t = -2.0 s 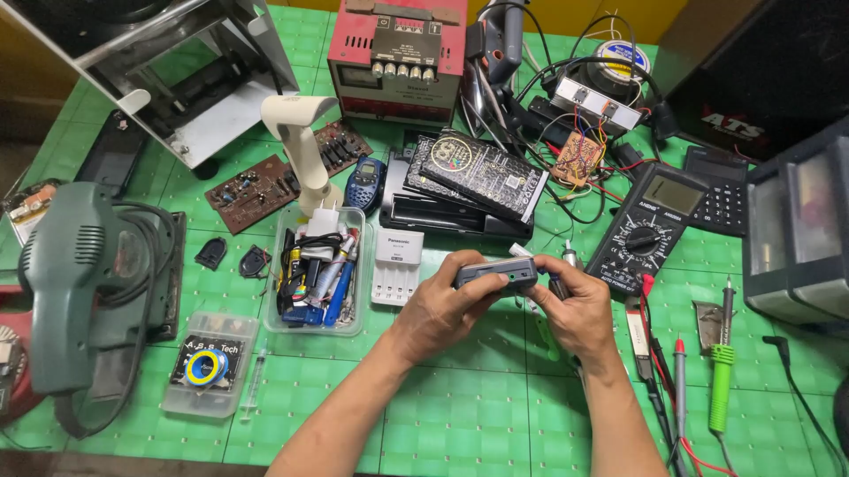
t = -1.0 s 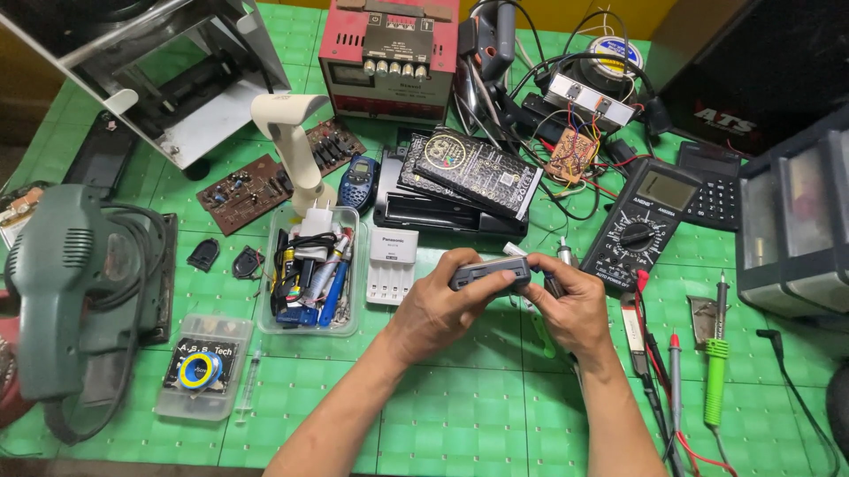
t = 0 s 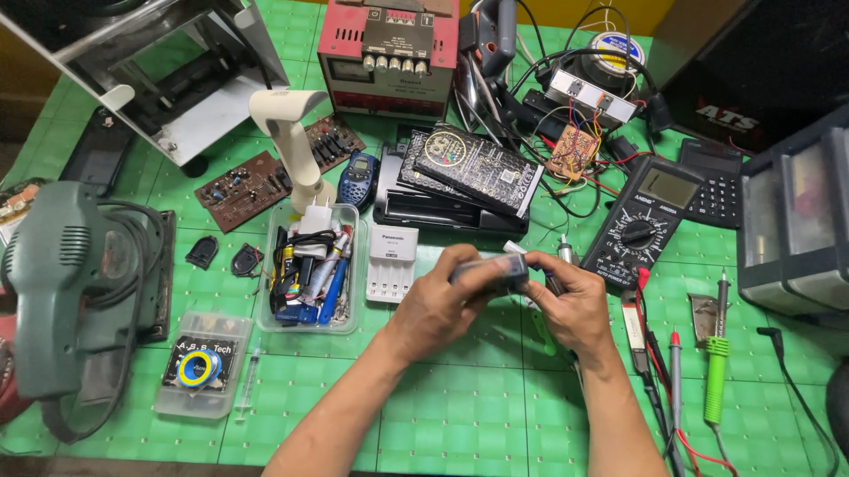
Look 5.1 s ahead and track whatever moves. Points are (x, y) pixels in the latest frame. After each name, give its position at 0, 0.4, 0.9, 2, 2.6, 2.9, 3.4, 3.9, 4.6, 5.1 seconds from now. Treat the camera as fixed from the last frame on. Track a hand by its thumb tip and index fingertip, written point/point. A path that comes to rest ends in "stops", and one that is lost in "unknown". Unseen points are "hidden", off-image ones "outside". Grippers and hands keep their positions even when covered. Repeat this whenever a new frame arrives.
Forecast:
dark gray portable cassette player: (491, 272) (488, 273) (476, 268) (479, 281) (481, 285) (478, 282) (472, 275) stops
white and blue AA battery: (516, 249) (527, 249) (541, 248) (552, 264) (512, 281) (505, 284) (499, 276) (493, 268) stops
white and blue AA battery: hidden hidden (560, 265) (571, 270) (544, 288) (532, 289) (532, 297) (547, 285) (536, 265) (553, 258)
left hand: (488, 291)/(503, 266) (479, 270)/(442, 207) (467, 255)/(449, 213) (473, 264)/(457, 209) (476, 267)/(450, 206) (470, 262)/(442, 203) (464, 256)/(426, 199) stops
right hand: (520, 283)/(524, 261) (547, 260)/(521, 255) (546, 260)/(555, 225) (555, 267)/(566, 242) (505, 283)/(516, 268) (506, 281)/(505, 271) (504, 286)/(496, 282) (552, 290)/(519, 265) (536, 268)/(546, 252) (559, 261)/(566, 244)

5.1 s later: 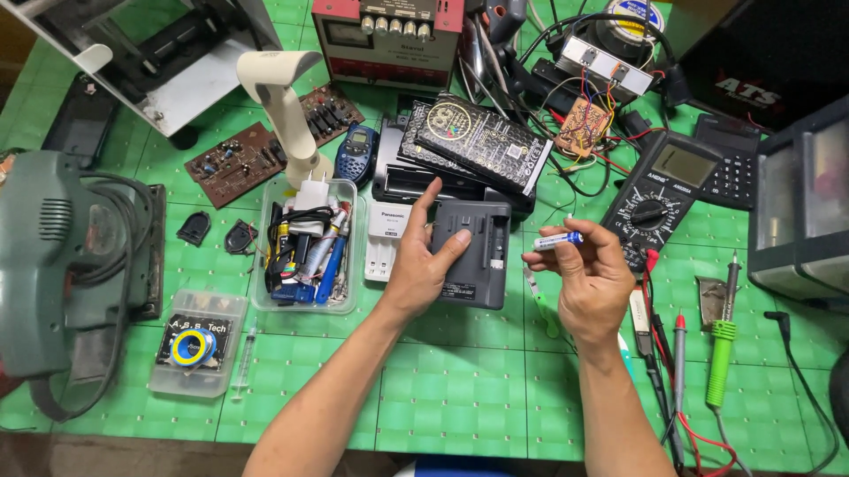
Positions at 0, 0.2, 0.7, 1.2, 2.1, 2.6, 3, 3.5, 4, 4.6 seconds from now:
dark gray portable cassette player: (470, 254) (471, 255) (472, 255) (474, 257) (477, 260) (477, 261) (477, 260) (479, 263) stops
white and blue AA battery: (558, 240) (551, 244) (543, 240) (515, 250) (507, 249) (510, 248) (508, 248) (509, 253) (510, 256) (515, 257)
left hand: (460, 233)/(430, 177) (460, 234)/(430, 180) (460, 235)/(434, 184) (465, 237)/(440, 187) (468, 240)/(444, 188) (472, 242)/(455, 192) (474, 242)/(457, 191) (477, 245)/(463, 192) (479, 245)/(463, 191) (480, 250)/(456, 188)
right hand: (565, 243)/(573, 225) (555, 248)/(562, 233) (544, 250)/(550, 234) (510, 262)/(512, 246) (501, 266)/(502, 247) (510, 264)/(511, 240) (514, 268)/(524, 223) (513, 271)/(527, 212) (514, 268)/(520, 213) (514, 256)/(528, 200)

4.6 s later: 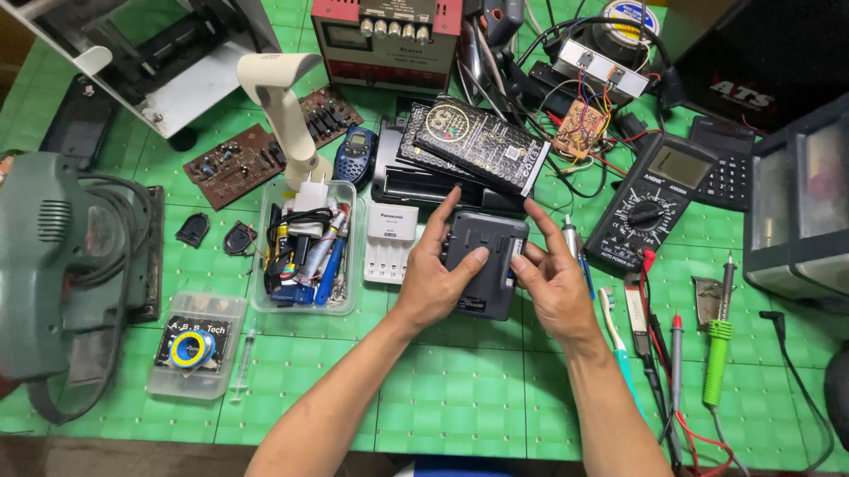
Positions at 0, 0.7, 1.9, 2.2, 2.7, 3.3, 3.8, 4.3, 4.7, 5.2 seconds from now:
dark gray portable cassette player: (484, 265) (482, 257) (491, 248) (498, 269) (497, 271) (493, 261) (502, 259) (503, 260) (505, 261) (493, 254)
left hand: (480, 250)/(455, 188) (478, 249)/(444, 182) (499, 268)/(461, 200) (507, 306)/(484, 211) (500, 292)/(481, 254) (497, 280)/(471, 246) (509, 287)/(472, 231) (508, 292)/(475, 239) (508, 282)/(478, 244) (494, 274)/(463, 235)
right hand: (513, 256)/(527, 200) (512, 264)/(505, 228) (525, 245)/(511, 218) (522, 244)/(493, 237) (540, 230)/(493, 246) (495, 268)/(535, 220) (498, 265)/(546, 221) (499, 267)/(549, 221) (502, 263)/(553, 222) (548, 255)/(529, 220)

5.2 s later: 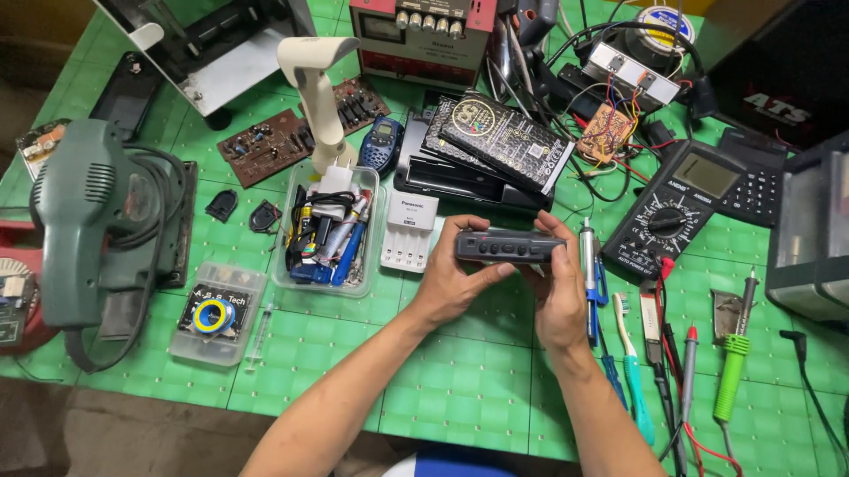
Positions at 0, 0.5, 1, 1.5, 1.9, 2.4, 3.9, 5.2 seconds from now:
left hand: (509, 268)/(481, 227) (503, 259)/(469, 205) (485, 246)/(471, 205) (488, 248)/(470, 206) (461, 233)/(482, 208) (469, 233)/(481, 219) (469, 234)/(483, 222) (473, 240)/(486, 227)

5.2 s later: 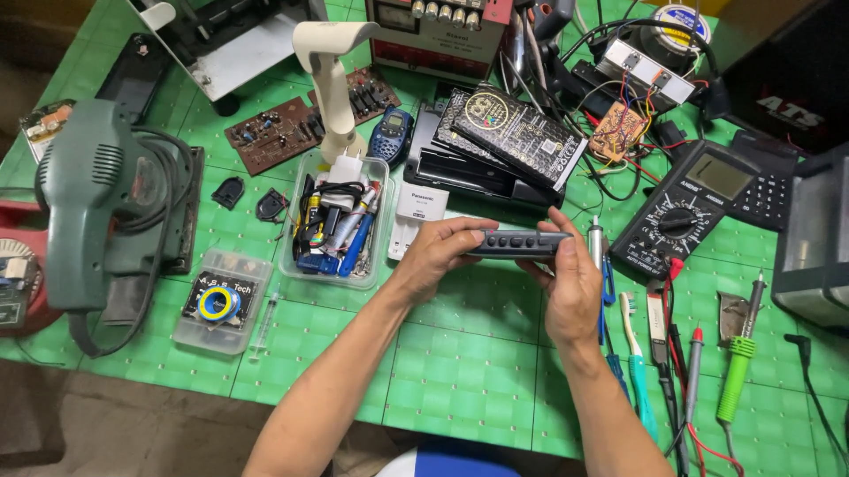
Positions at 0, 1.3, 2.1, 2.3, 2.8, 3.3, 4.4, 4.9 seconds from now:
dark gray portable cassette player: (517, 244) (508, 229) (504, 235) (512, 245) (518, 258) (516, 262) (509, 232) (517, 264)
left hand: (483, 234)/(495, 222) (463, 207)/(480, 218) (461, 203)/(475, 219) (470, 210)/(483, 227) (476, 219)/(492, 233) (476, 222)/(490, 234) (494, 239)/(456, 219) (503, 237)/(497, 204)
right hand: (573, 241)/(557, 214) (557, 275)/(569, 232) (578, 275)/(560, 271) (584, 257)/(582, 223) (556, 271)/(556, 246) (555, 273)/(550, 244) (543, 219)/(532, 210) (552, 248)/(515, 259)

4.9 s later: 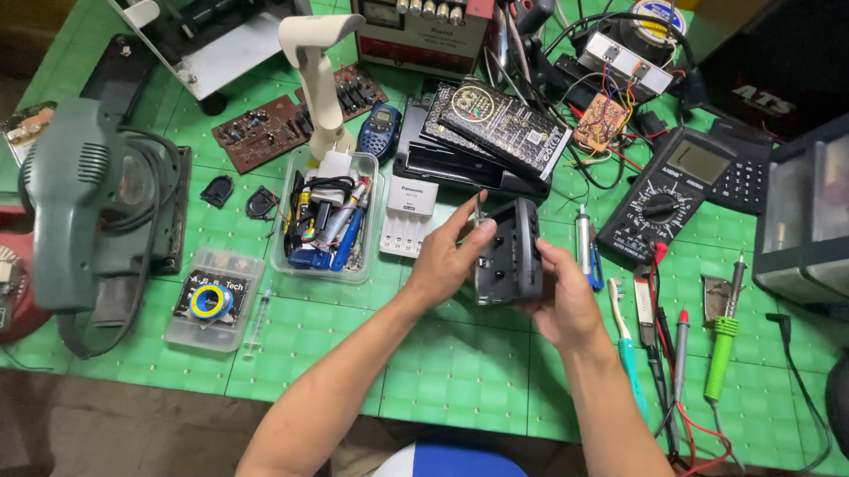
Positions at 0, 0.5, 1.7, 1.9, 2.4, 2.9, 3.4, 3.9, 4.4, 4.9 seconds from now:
left hand: (492, 224)/(485, 193) (512, 248)/(490, 200) (498, 271)/(507, 226) (493, 267)/(498, 242) stops
right hand: (540, 234)/(504, 247) (547, 256)/(514, 250) (538, 260)/(534, 223) (534, 263)/(535, 227) (532, 265)/(534, 227) (529, 262)/(531, 223) (530, 262)/(534, 225) (531, 263)/(534, 225) (531, 262)/(536, 224) (544, 258)/(527, 221)

